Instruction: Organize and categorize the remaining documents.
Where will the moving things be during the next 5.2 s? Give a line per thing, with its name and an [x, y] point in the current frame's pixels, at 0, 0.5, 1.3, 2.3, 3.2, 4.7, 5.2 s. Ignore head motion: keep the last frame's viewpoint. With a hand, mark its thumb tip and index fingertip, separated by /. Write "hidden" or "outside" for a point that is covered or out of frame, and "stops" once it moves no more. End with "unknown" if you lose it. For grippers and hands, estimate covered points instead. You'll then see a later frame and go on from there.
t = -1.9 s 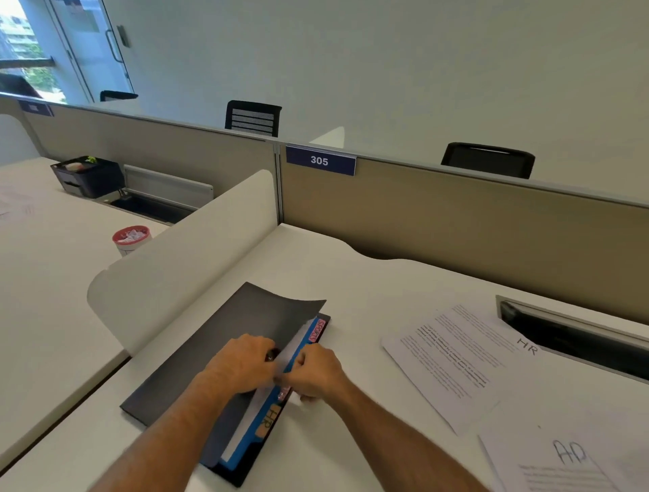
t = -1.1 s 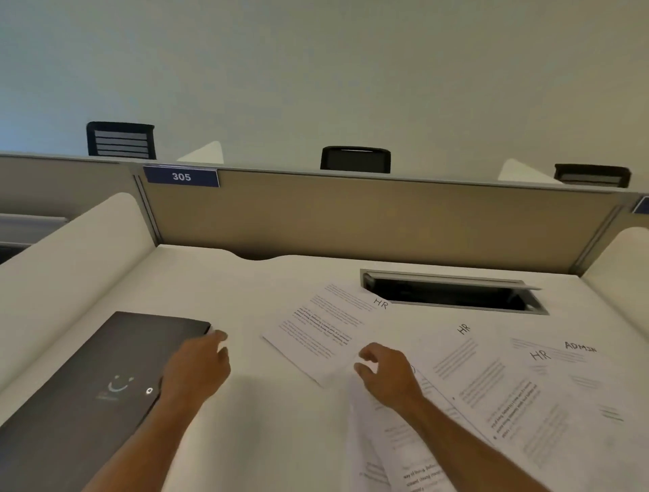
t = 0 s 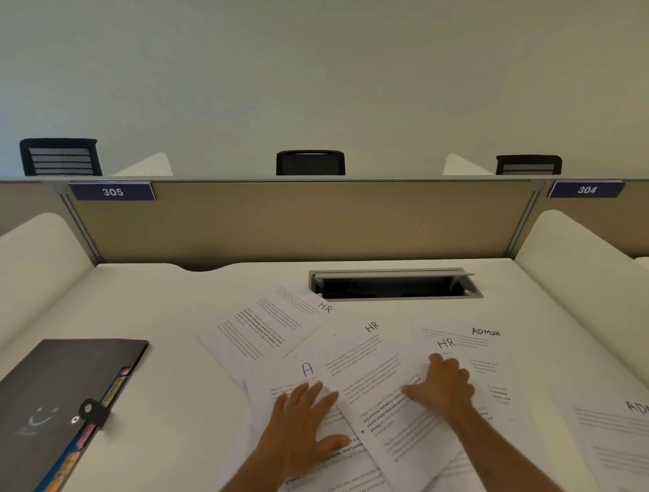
sheet marked HR in black: [391, 406] [392, 401] [335, 359] [308, 367] [274, 388] hidden hidden
sheet marked HR in black: [467, 426] [467, 426] [467, 426] [443, 418] [336, 374] [340, 307] [339, 314]
sheet marked HR in black: [264, 331] [264, 331] [264, 331] [264, 331] [264, 331] [270, 324] [249, 305]
left hand: [349, 438]/[334, 389] [355, 434]/[339, 396] [300, 350]/[299, 342] [275, 357]/[275, 348] [289, 353]/[294, 352] [253, 325]/[228, 311] [223, 298]/[220, 302]
right hand: [398, 386]/[433, 361] [417, 382]/[419, 379] [411, 371]/[423, 366] [462, 400]/[473, 390] [388, 338]/[385, 331] [394, 324]/[391, 325] [396, 327]/[392, 326]

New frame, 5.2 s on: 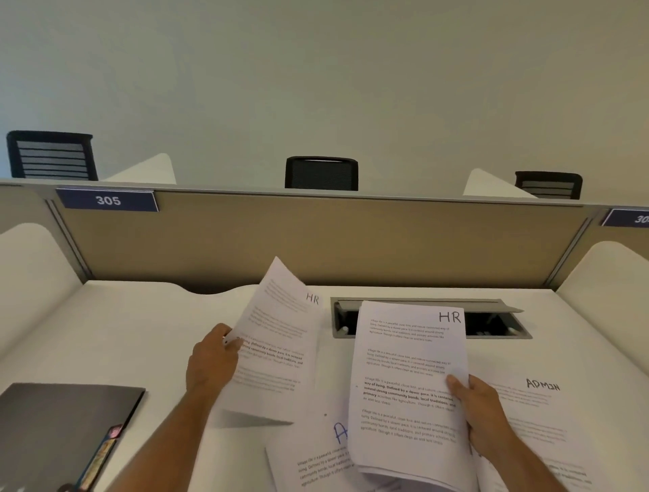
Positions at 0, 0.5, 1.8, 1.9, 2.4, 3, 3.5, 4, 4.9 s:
sheet marked HR in black: [270, 347] [317, 344] [325, 418] [308, 420] [289, 437] [272, 430] [281, 428] [289, 426] [289, 425]
sheet marked HR in blue: hidden hidden hidden hidden [381, 435] [369, 437] [373, 430] [375, 429] [432, 303]
left hand: [237, 338]/[234, 342] [271, 344]/[268, 346] [274, 410]/[267, 400] [260, 414]/[253, 403] [241, 435]/[233, 421] [227, 429]/[219, 416] [231, 427]/[226, 410] [242, 422]/[235, 406] [238, 421]/[239, 405]
right hand: [447, 381]/[441, 378] [431, 376]/[425, 373] [433, 427]/[433, 409] [439, 453]/[444, 425] [382, 487]/[378, 453] [376, 478]/[391, 417] [381, 439]/[413, 395] [379, 446]/[399, 451] [500, 281]/[495, 284]

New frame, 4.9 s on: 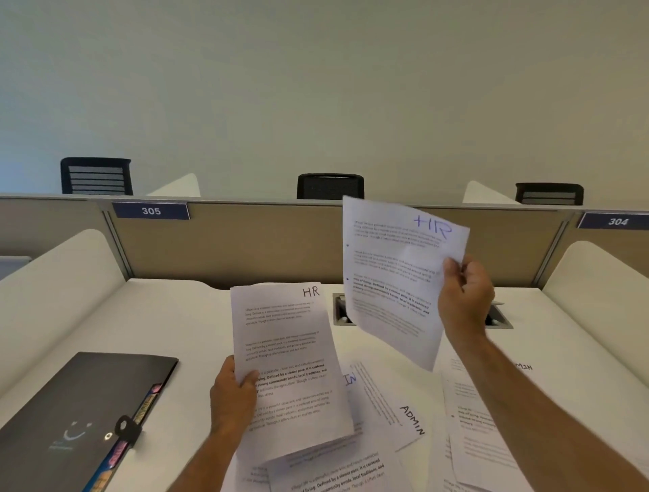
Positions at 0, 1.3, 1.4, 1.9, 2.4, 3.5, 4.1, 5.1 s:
sheet marked HR in blue: [400, 279] [328, 356] [329, 355] [308, 354] [302, 352] [312, 354] [320, 351] [335, 363]
sheet marked HR in bold black: hidden hidden hidden [453, 489] [453, 489] outside [483, 491] [453, 344]
sheet marked ADMIN in black: [497, 426] [497, 426] [497, 426] [508, 431] [405, 388] [376, 398] stops
left hand: [252, 374]/[253, 362] [295, 367]/[285, 357] [296, 373]/[286, 361] [277, 373]/[274, 364] [273, 376]/[268, 368] [284, 378]/[278, 367] [291, 372]/[285, 363] [309, 373]/[304, 359]
right hand: [449, 260]/[445, 262] [362, 351]/[368, 331] [361, 364]/[366, 343] [437, 424]/[456, 417] [392, 415]/[406, 383] [436, 461]/[444, 408] [489, 454]/[510, 439] [495, 313]/[494, 305]

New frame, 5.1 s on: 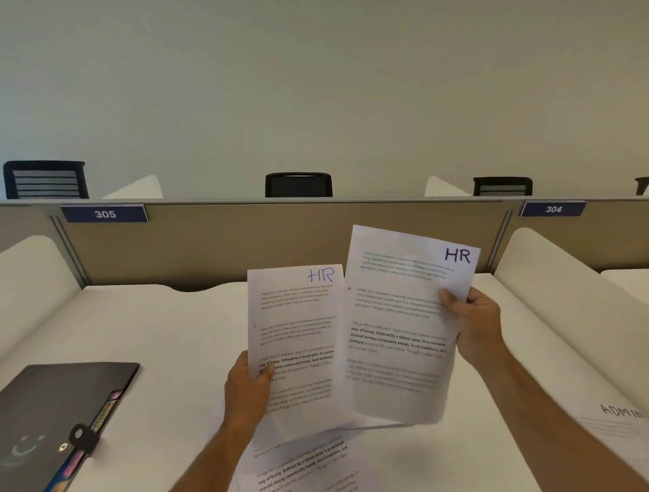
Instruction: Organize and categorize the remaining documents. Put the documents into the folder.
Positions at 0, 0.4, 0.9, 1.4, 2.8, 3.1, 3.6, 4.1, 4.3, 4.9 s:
black folder with colored tabs: [45, 428] [45, 428] [45, 428] [45, 428] [45, 428] outside outside outside outside outside
sheet marked HR in blue: [296, 353] [282, 349] hidden hidden hidden hidden hidden hidden hidden hidden
sheet marked HR in bold black: [404, 327] [349, 376] [319, 327] [318, 342] [230, 381] [194, 391] [185, 398] [185, 401] [182, 403] [176, 404]
left hand: [271, 365]/[266, 352] [277, 352]/[293, 358] [286, 343]/[279, 336] [282, 353]/[277, 339] [84, 402]/[86, 401] [78, 447]/[36, 431] [83, 459]/[45, 430] [77, 455]/[41, 430] [68, 451]/[52, 426] [72, 458]/[41, 419]
right hand: [438, 295]/[438, 287] [377, 327]/[378, 323] [362, 304]/[364, 300] [348, 343]/[347, 328] [262, 384]/[260, 371] [230, 392]/[227, 379] [219, 396]/[216, 382] [219, 400]/[218, 386] [218, 400]/[216, 386] [213, 401]/[211, 387]

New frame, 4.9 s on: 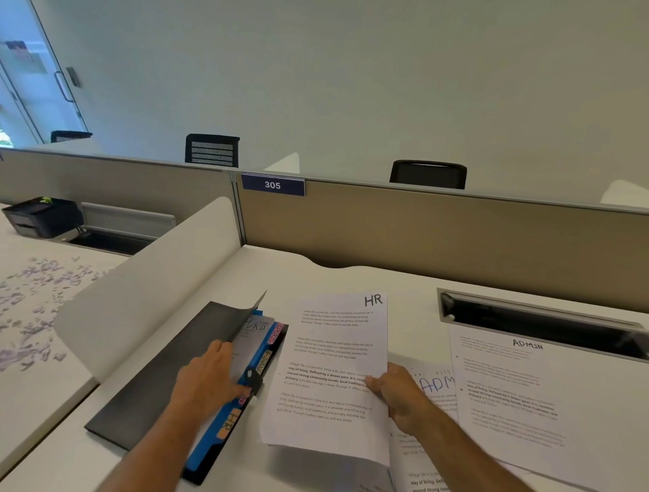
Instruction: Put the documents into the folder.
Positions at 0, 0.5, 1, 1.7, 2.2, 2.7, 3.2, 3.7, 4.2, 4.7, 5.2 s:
black folder with colored tabs: [190, 380] [188, 381] [188, 380] [187, 379] [185, 379] [171, 375] [169, 374] [169, 370] [157, 363] [171, 358] [172, 359]
sheet marked HR in bold black: [331, 373] [330, 376] [329, 377] [325, 379] [322, 378] [284, 367] [277, 373] [246, 381] [231, 389] stops
left hand: [254, 391]/[232, 351] [227, 377]/[233, 331] [246, 397]/[227, 353] [223, 377]/[230, 366] [232, 392]/[231, 362] [213, 369]/[222, 320] [207, 360]/[220, 320] [222, 362]/[230, 324] [222, 362]/[226, 321] [233, 366]/[242, 327] [237, 359]/[245, 343]
right hand: [366, 382]/[362, 367] [365, 384]/[362, 368] [366, 384]/[362, 370] [362, 386]/[358, 371] [359, 385]/[356, 370] [323, 381]/[316, 367] [321, 382]/[317, 372] [269, 383]/[261, 368] [238, 377]/[236, 371] [234, 373]/[221, 380] [223, 373]/[225, 373]

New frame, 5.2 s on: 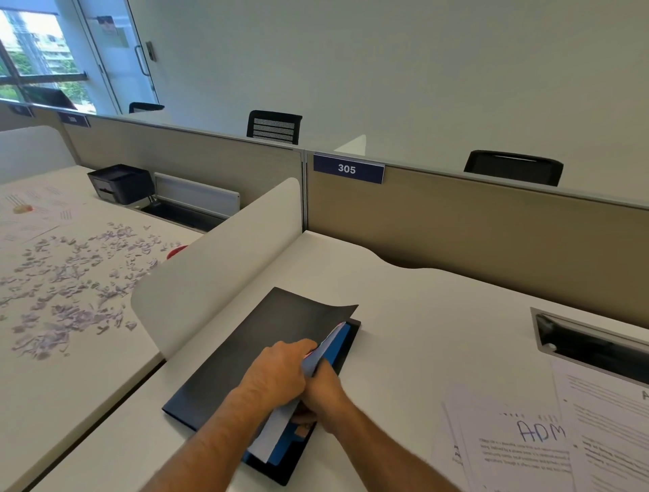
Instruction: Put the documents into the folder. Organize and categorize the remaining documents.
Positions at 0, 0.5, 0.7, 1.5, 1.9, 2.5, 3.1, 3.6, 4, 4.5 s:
black folder with colored tabs: [262, 373] [276, 375] [287, 379] [446, 438] stops
sheet marked ADMIN in black: [608, 431] [608, 431] [608, 431] [597, 451] [560, 457] [570, 428] [551, 439] [571, 463] [560, 462] [555, 465]
left hand: [307, 362]/[315, 345] [313, 391]/[315, 373] [326, 389]/[321, 377] outside/[512, 453] [521, 483]/[510, 440] [569, 465]/[519, 414] [592, 459]/[584, 442] [610, 480]/[595, 454] [599, 479]/[580, 454] [593, 482]/[576, 458]
right hand: [289, 373]/[290, 372] [343, 386]/[341, 383] [350, 384]/[345, 377] outside outside outside outside outside outside outside

